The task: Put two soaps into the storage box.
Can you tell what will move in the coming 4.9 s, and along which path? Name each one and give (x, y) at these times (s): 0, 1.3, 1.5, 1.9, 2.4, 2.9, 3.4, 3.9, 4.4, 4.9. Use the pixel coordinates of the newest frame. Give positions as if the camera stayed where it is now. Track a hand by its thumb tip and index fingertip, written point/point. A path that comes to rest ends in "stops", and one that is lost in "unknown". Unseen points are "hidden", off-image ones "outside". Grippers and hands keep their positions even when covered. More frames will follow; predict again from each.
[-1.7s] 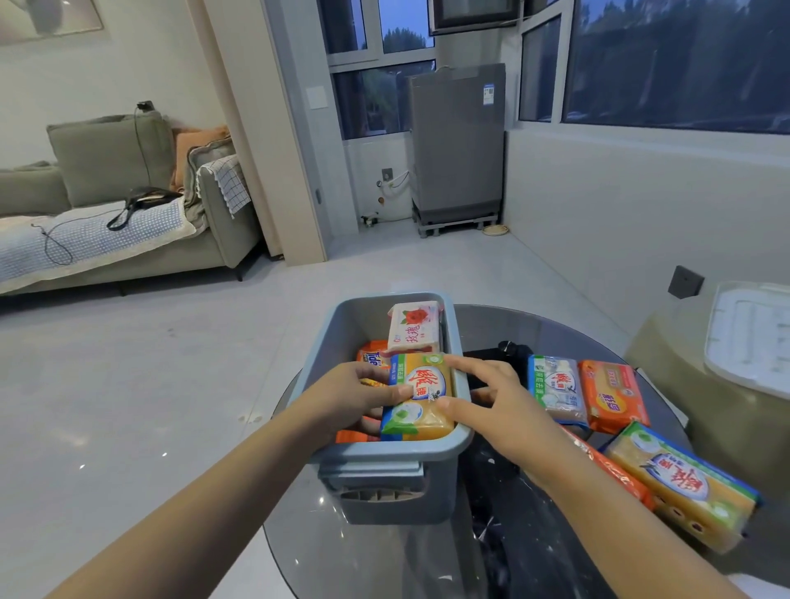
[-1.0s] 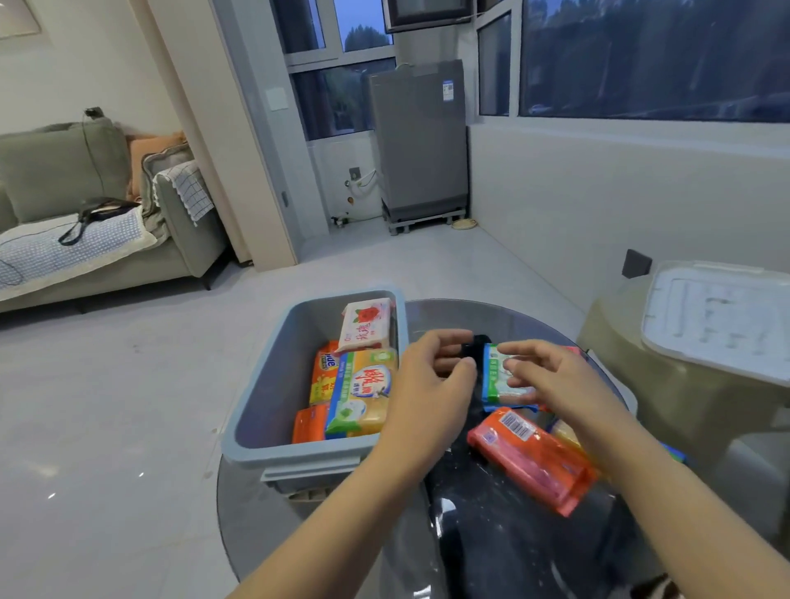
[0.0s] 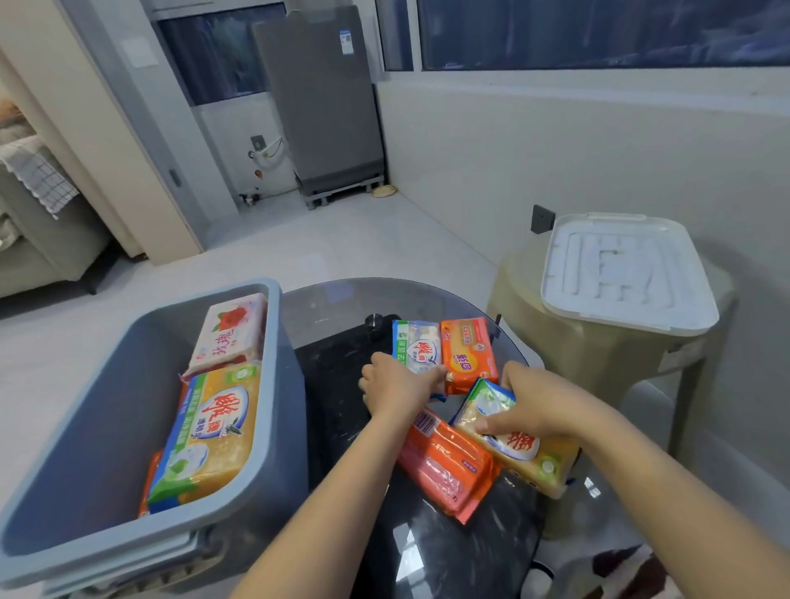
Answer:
white soap in blue-green wrapper: (418, 352) (43, 353) outside outside outside (2, 406) (30, 389) (139, 373) (177, 367) (173, 363)
yellow soap in blue-green wrapper: (516, 436) (234, 387) (149, 377) (97, 369) (125, 388) (193, 384) (163, 422) stops
left hand: (443, 363)/(387, 359) (79, 350)/outside (17, 370)/outside (7, 392)/outside outside (13, 403)/outside (40, 397)/outside (62, 409)/(38, 373) (59, 416)/(35, 382) (52, 417)/(42, 384)
right hand: (471, 424)/(495, 390) (268, 318)/(304, 307) (184, 313)/(232, 303) (125, 323)/(149, 294) (148, 349)/(159, 329) (183, 346)/(187, 337) outside/(40, 351) (148, 344)/(147, 319) (142, 356)/(146, 320) (151, 392)/(149, 338)

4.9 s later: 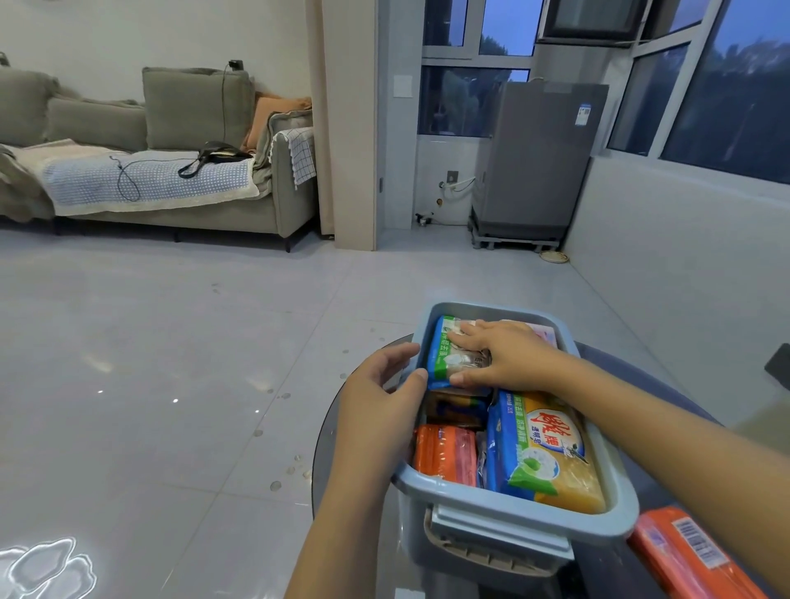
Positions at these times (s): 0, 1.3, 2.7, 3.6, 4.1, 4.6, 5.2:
orange soap with barcode: (694, 557) (694, 557) (663, 496) (741, 504) (671, 439) (430, 388) (370, 393)
orange soap with yellow label: (735, 512) (735, 512) (733, 486) (788, 471) outside (535, 395) (446, 427)
left hand: (420, 364)/(419, 335) (752, 505)/(775, 489) (689, 482)/(638, 435) (755, 478)/(697, 428) (686, 405)/(611, 333) (421, 349)/(395, 313) (351, 355)/(336, 333)
right hand: (446, 373)/(443, 324) (766, 507)/(761, 501) (720, 476)/(777, 479) outside/(782, 469) outside/(753, 428) (538, 354)/(540, 355) (440, 390)/(457, 386)

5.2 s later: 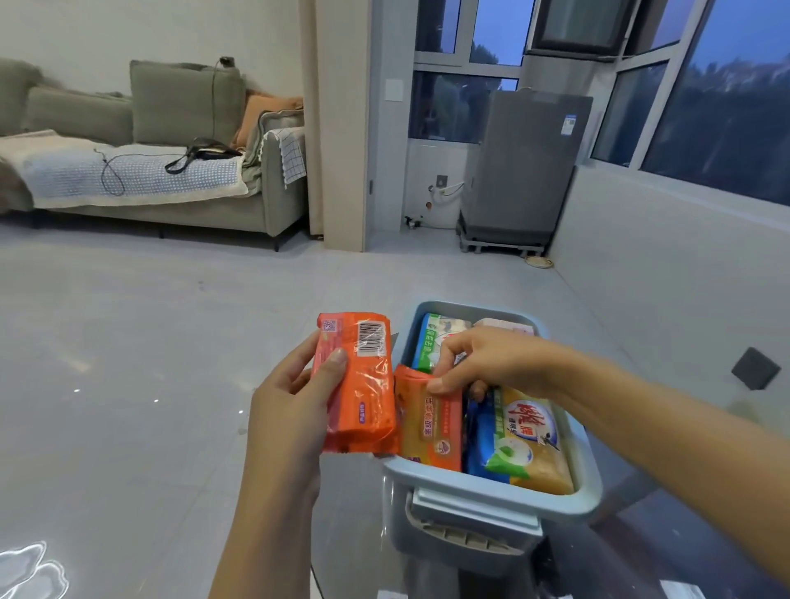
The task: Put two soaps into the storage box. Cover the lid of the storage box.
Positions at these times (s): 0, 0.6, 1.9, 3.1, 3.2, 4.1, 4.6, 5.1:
blue plastic storage box: (481, 445) (481, 445) (481, 445) (481, 425) (495, 419) (560, 414) (597, 425) (597, 425)
orange soap with barcode: (357, 383) (382, 385) (429, 422) (483, 341) stops
orange soap with yellow label: (428, 417) (436, 435) hidden hidden hidden hidden hidden hidden
left hand: (339, 347)/(324, 326) (367, 350)/(352, 327) (390, 363)/(393, 343) (415, 369)/(396, 329) (423, 350)/(404, 312) (453, 340)/(430, 341) (612, 358)/(598, 324) outside
right hand: (423, 383)/(440, 379) (433, 364)/(429, 375) (424, 390)/(424, 367) (527, 318)/(547, 319) (561, 327)/(587, 331) (656, 379)/(690, 397) (719, 398)/(725, 383) outside

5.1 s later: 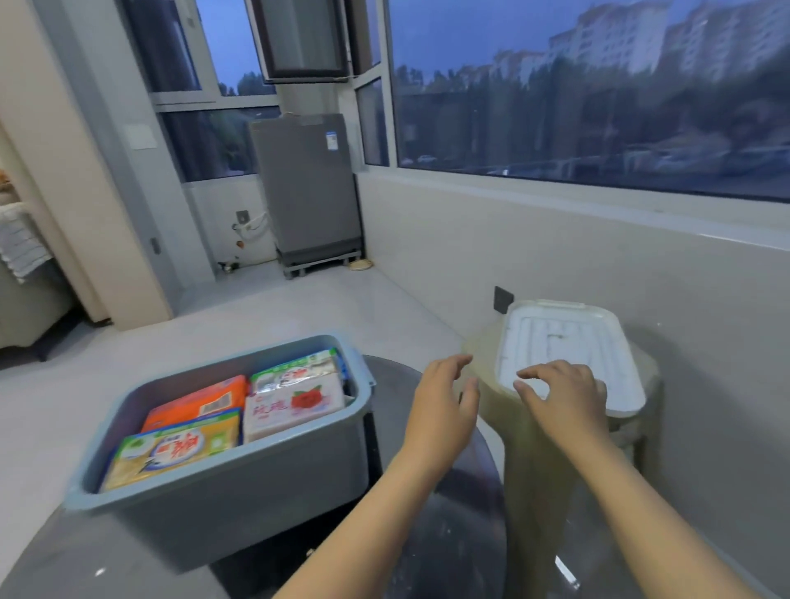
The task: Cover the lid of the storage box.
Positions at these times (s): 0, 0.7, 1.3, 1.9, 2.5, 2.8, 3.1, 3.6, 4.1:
white box lid with handle: (568, 352) (555, 339) (452, 298) (307, 332) (249, 388) (254, 400) stops
left hand: (473, 374)/(472, 350) (479, 367)/(475, 347) (423, 299)/(398, 265) (187, 315)/(163, 301) (107, 404)/(102, 415) (115, 425)/(99, 455) (123, 425)/(132, 434) (121, 427)/(112, 435) (113, 430)/(107, 450)
right hand: (518, 378)/(518, 373) (529, 350)/(529, 355) (569, 270)/(542, 286) (441, 295)/(423, 302) (352, 348)/(344, 330) (347, 362)/(333, 354) (348, 363)/(357, 357) (347, 364)/(352, 375) (346, 363)/(343, 379)

